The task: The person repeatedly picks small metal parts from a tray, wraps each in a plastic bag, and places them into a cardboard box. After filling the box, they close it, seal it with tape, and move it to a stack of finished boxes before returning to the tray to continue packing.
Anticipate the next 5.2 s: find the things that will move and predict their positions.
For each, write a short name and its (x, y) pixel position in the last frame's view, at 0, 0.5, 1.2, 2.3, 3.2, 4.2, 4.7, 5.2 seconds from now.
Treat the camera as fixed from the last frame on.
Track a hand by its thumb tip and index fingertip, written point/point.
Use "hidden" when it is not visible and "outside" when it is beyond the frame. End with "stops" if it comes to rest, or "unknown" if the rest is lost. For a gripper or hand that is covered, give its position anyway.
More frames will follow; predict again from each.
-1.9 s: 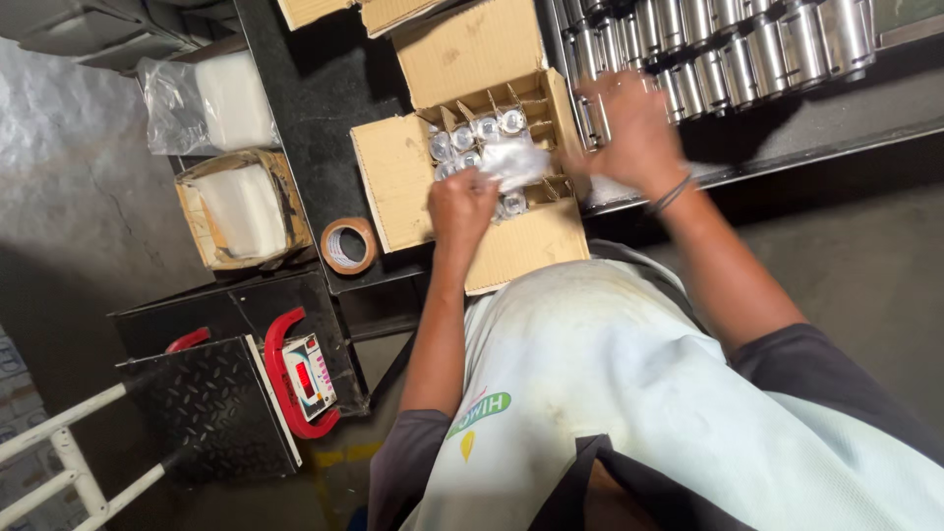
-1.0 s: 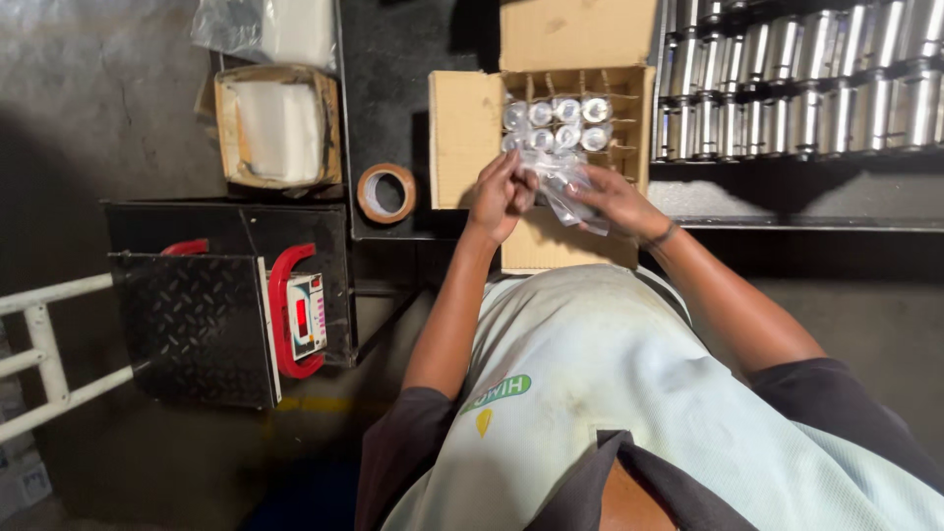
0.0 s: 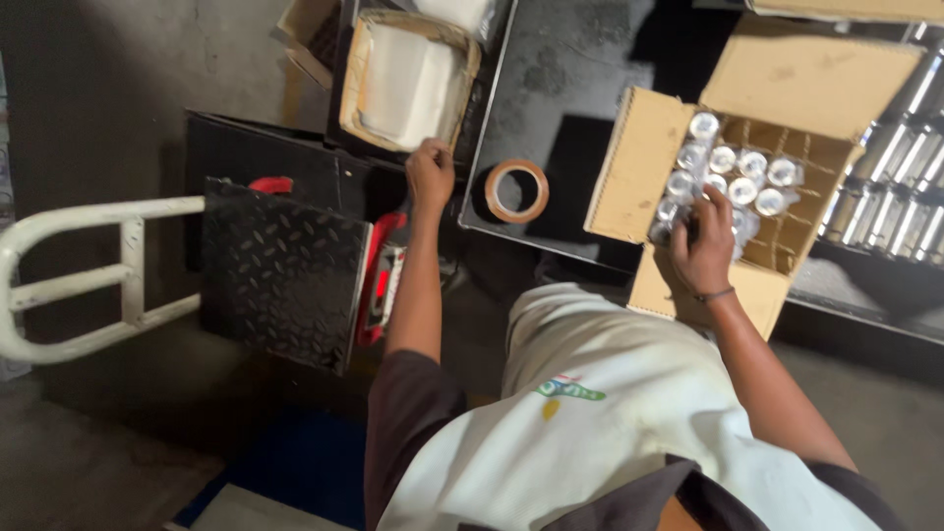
bundle of white plastic bags: (409, 86) (414, 91) (412, 88) (789, 312) (765, 308) (737, 311) (745, 246) (766, 248)
left hand: (446, 141)/(445, 139) (408, 104)/(408, 100) (402, 100)/(398, 96) (680, 276)/(707, 233) (680, 287)/(690, 238) (653, 276)/(687, 280) (709, 183)/(706, 163) (753, 218)/(755, 195)
right hand: (682, 221)/(692, 200) (692, 234)/(702, 220) (679, 224)/(687, 213) (832, 319)/(775, 250) (773, 315)/(773, 264) (742, 314)/(733, 298) (718, 304)/(727, 275) (712, 263)/(702, 258)

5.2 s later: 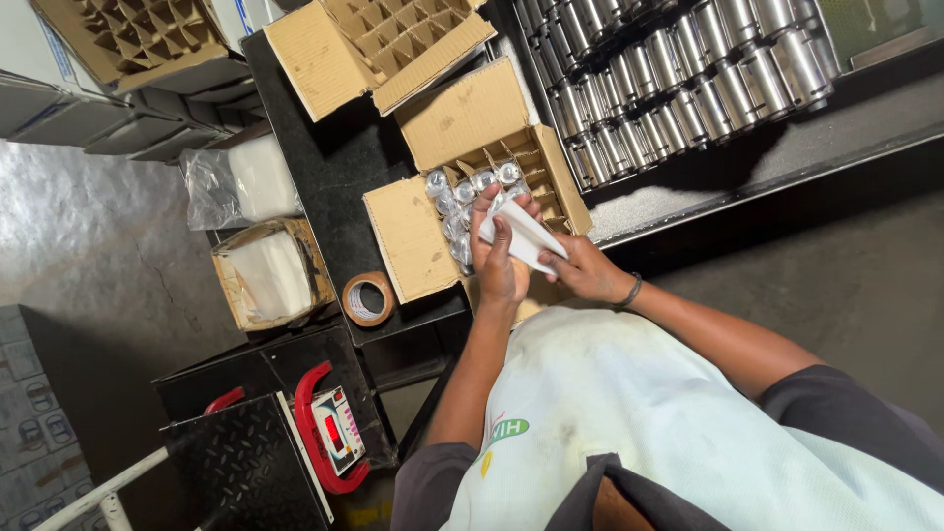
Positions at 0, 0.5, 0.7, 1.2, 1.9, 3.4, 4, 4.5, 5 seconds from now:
bundle of white plastic bags: (521, 236) (564, 297) (515, 232) (593, 311) (545, 272) (547, 190) (494, 217) (492, 255) (483, 287)
steel cylinder: hidden hidden hidden hidden hidden hidden (653, 63) (540, 247) (457, 171)
clear plastic bag: hidden hidden hidden hidden hidden (599, 224) (524, 194) (529, 243) (457, 171)
left hand: (503, 220)/(502, 201) (590, 290)/(592, 296) (548, 216)/(550, 223) (653, 375)/(669, 300) (571, 269)/(567, 237) (568, 202)/(558, 193) (508, 209)/(499, 207) (493, 223)/(498, 218) (486, 266)/(486, 249)
right hand: (535, 258)/(532, 257) (541, 304)/(518, 280) (538, 257)/(524, 240) (579, 325)/(571, 328) (552, 287)/(552, 273) (597, 210)/(597, 190) (643, 88)/(669, 105) (533, 228)/(521, 222) (480, 187)/(466, 133)

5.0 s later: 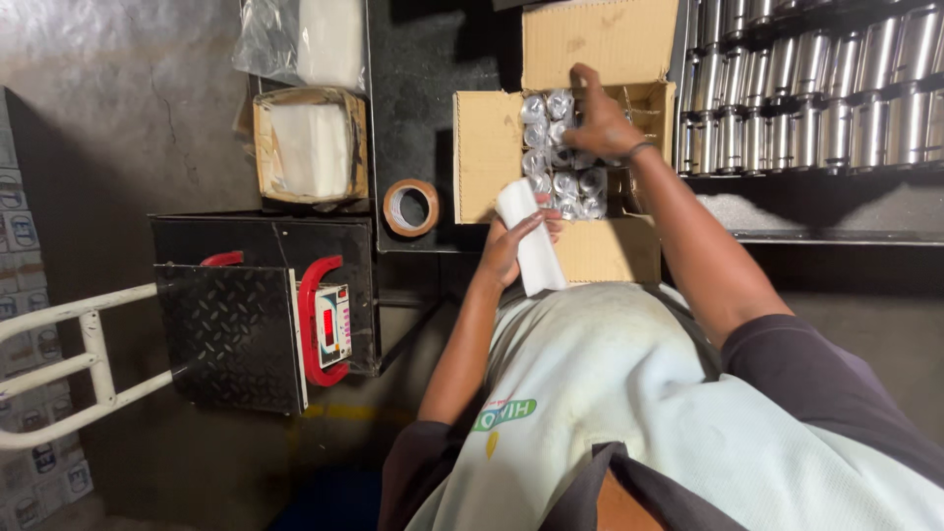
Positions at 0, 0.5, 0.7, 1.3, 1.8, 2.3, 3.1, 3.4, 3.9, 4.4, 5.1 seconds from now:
bundle of white plastic bags: (529, 236) (549, 199) (584, 209) (564, 171) (521, 224) (550, 221) (553, 171) (567, 171) (533, 209) (542, 223) (608, 170)
steel cylinder: hidden hidden hidden (649, 169) (641, 153) (589, 101) stops
clear plastic bag: hidden (609, 204) (620, 217) (600, 167) (627, 141) (589, 101) stops
steel cylinder: hidden hidden hidden hidden hidden hidden (770, 68) (677, 153) (648, 169) (618, 98) (618, 98)
clear plastic bag: hidden hidden hidden hidden hidden hidden (598, 159) (605, 161) (639, 165) (618, 98) (618, 98)
left hand: (541, 216)/(545, 199) (580, 177)/(580, 179) (610, 194)/(610, 185) (589, 167)/(582, 169) (526, 174)/(532, 182) (536, 190)/(550, 176) (573, 171)/(560, 171) (590, 165)/(572, 172) (538, 158)/(542, 168) (562, 201)/(557, 178) (627, 183)/(618, 163)
right hand: (564, 133)/(571, 68) (625, 183)/(641, 169) (623, 204)/(621, 162) (676, 172)/(657, 174) (633, 175)/(651, 144) (582, 193)/(585, 185) (742, 82)/(792, 69) (702, 144)/(677, 164) (646, 182)/(648, 150) (630, 131)/(641, 118) (716, 194)/(778, 135)

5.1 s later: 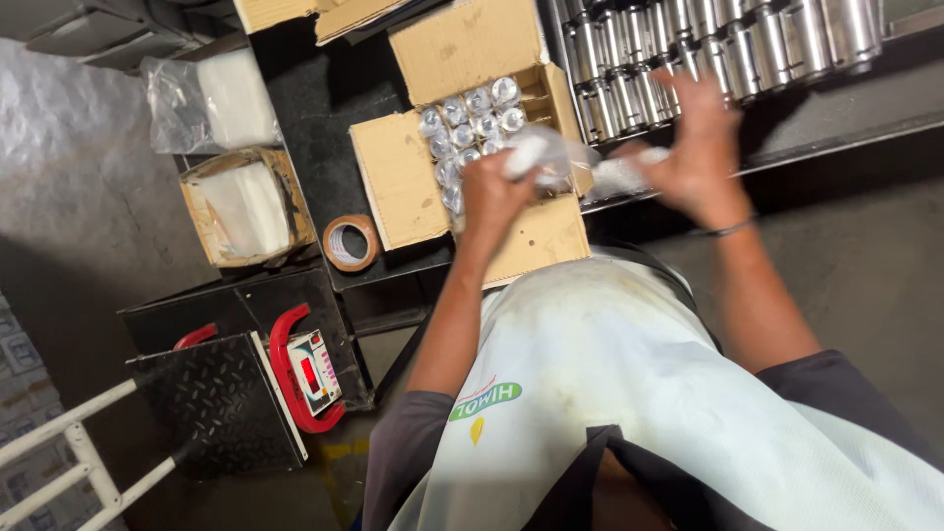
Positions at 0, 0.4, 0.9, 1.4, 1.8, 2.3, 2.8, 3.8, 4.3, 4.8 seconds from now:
bundle of white plastic bags: (521, 159) (510, 160) (500, 203) (498, 224) (505, 205) (544, 203) (530, 170) (481, 226) (518, 213) (534, 165)
steel cylinder: hidden (726, 78) (578, 197) (542, 190) hidden hidden hidden hidden hidden hidden
clear plastic bag: (561, 155) (545, 155) (567, 191) (542, 190) hidden hidden hidden hidden hidden hidden
steel cylinder: hidden hidden hidden hidden hidden hidden (756, 54) (536, 167) hidden hidden
clear plastic bag: hidden hidden hidden hidden hidden (563, 203) (554, 156) (536, 167) hidden hidden
left hand: (541, 167)/(529, 150) (533, 160)/(528, 162) (512, 165)/(519, 166) (503, 207)/(513, 191) (504, 180)/(512, 167) (570, 186)/(565, 176) (547, 177)/(533, 175) (493, 195)/(488, 196) (501, 182)/(513, 166) (544, 174)/(541, 158)
right hand: (625, 156)/(663, 86) (754, 97)/(731, 110) (583, 198)/(566, 172) (538, 206)/(549, 181) (537, 192)/(546, 174) (572, 209)/(558, 159) (728, 89)/(766, 87) (532, 189)/(522, 166) (522, 175)/(529, 167) (620, 156)/(621, 110)

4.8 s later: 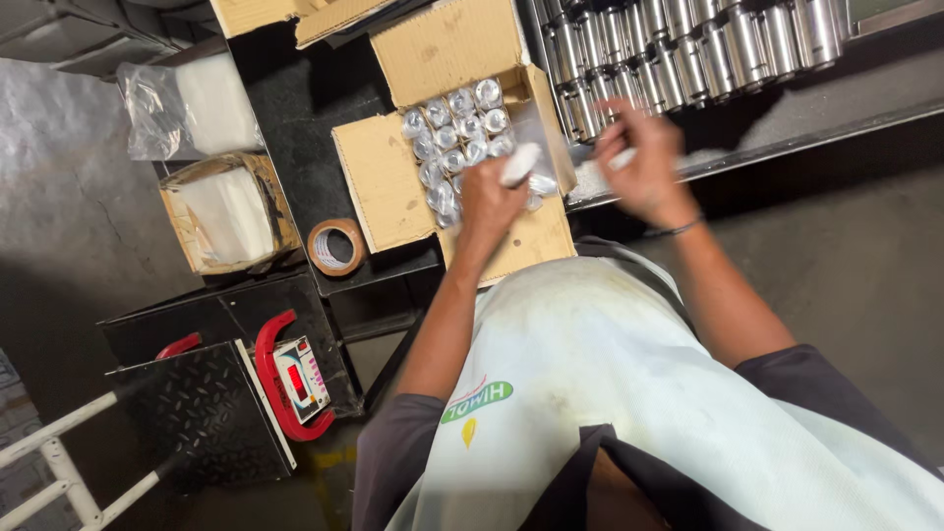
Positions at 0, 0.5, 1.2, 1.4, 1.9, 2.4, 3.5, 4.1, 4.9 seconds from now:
bundle of white plastic bags: (518, 165) (508, 173) (489, 172) (509, 169) (486, 214) (475, 225) (494, 163) (527, 193) (485, 213)
steel cylinder: hidden hidden (729, 47) (596, 160) (541, 175) (552, 181) hidden hidden (543, 185)
clear plastic bag: (543, 159) (526, 163) (520, 139) (542, 138) (536, 164) (552, 181) hidden hidden (543, 185)
steel cylinder: hidden hidden hidden hidden hidden hidden (724, 61) (637, 107) (540, 159)
left hand: (528, 175)/(524, 158) (532, 178)/(530, 167) (506, 171)/(495, 159) (526, 169)/(517, 163) (490, 166)/(505, 183) (481, 191)/(480, 188) (512, 171)/(503, 169) (546, 191)/(553, 184) (494, 183)/(490, 173)
right hand: (602, 155)/(602, 110) (649, 108)/(686, 64) (709, 82)/(730, 87) (623, 151)/(609, 171) (566, 134)/(534, 136) (548, 195)/(549, 173) (669, 115)/(714, 88) (567, 177)/(549, 160) (520, 164)/(517, 136)

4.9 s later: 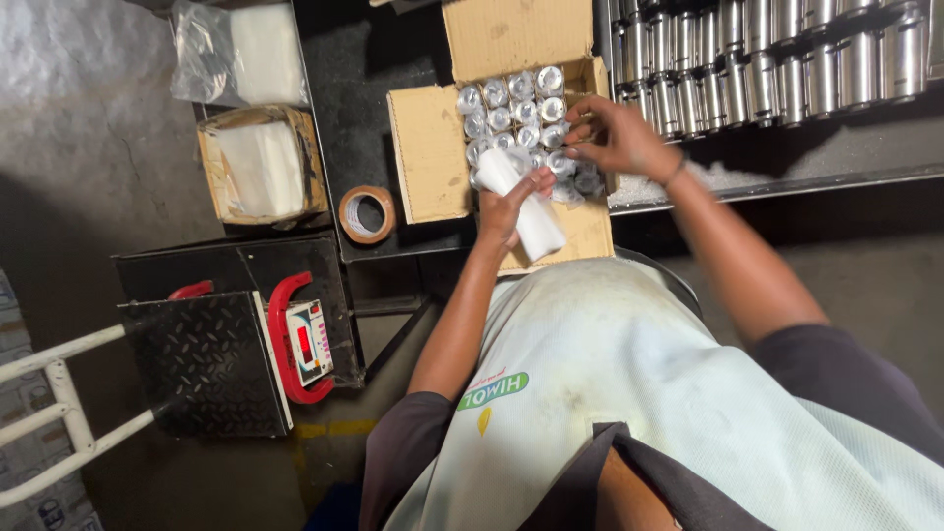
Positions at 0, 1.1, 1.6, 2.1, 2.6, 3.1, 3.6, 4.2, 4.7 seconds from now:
bundle of white plastic bags: (519, 204) (565, 176) (539, 156) (518, 194) (528, 208) (532, 179) (535, 155) (523, 179) (517, 213)
steel cylinder: hidden hidden (678, 123) (580, 182) (576, 132) stops
clear plastic bag: hidden (595, 174) (579, 127) (573, 177) (576, 132) stops
steel cylinder: hidden hidden hidden (763, 92) (763, 92) (763, 92) (756, 88) (577, 195) (575, 100)
clear plastic bag: hidden hidden hidden hidden hidden (598, 184) (570, 140) (572, 191) (575, 100)
left hand: (534, 175)/(530, 164) (581, 189)/(574, 176) (561, 157)/(551, 160) (531, 153)/(538, 162) (540, 185)/(549, 179) (563, 164)/(559, 162) (553, 159)/(539, 163) (529, 140)/(537, 147) (528, 186)/(536, 176)
right hand: (565, 159)/(566, 130) (590, 181)/(599, 142) (698, 126)/(692, 151) (582, 169)/(567, 169) (585, 134)/(583, 117) (607, 168)/(624, 153) (701, 121)/(735, 122) (580, 167)/(566, 166) (565, 117)/(578, 81)

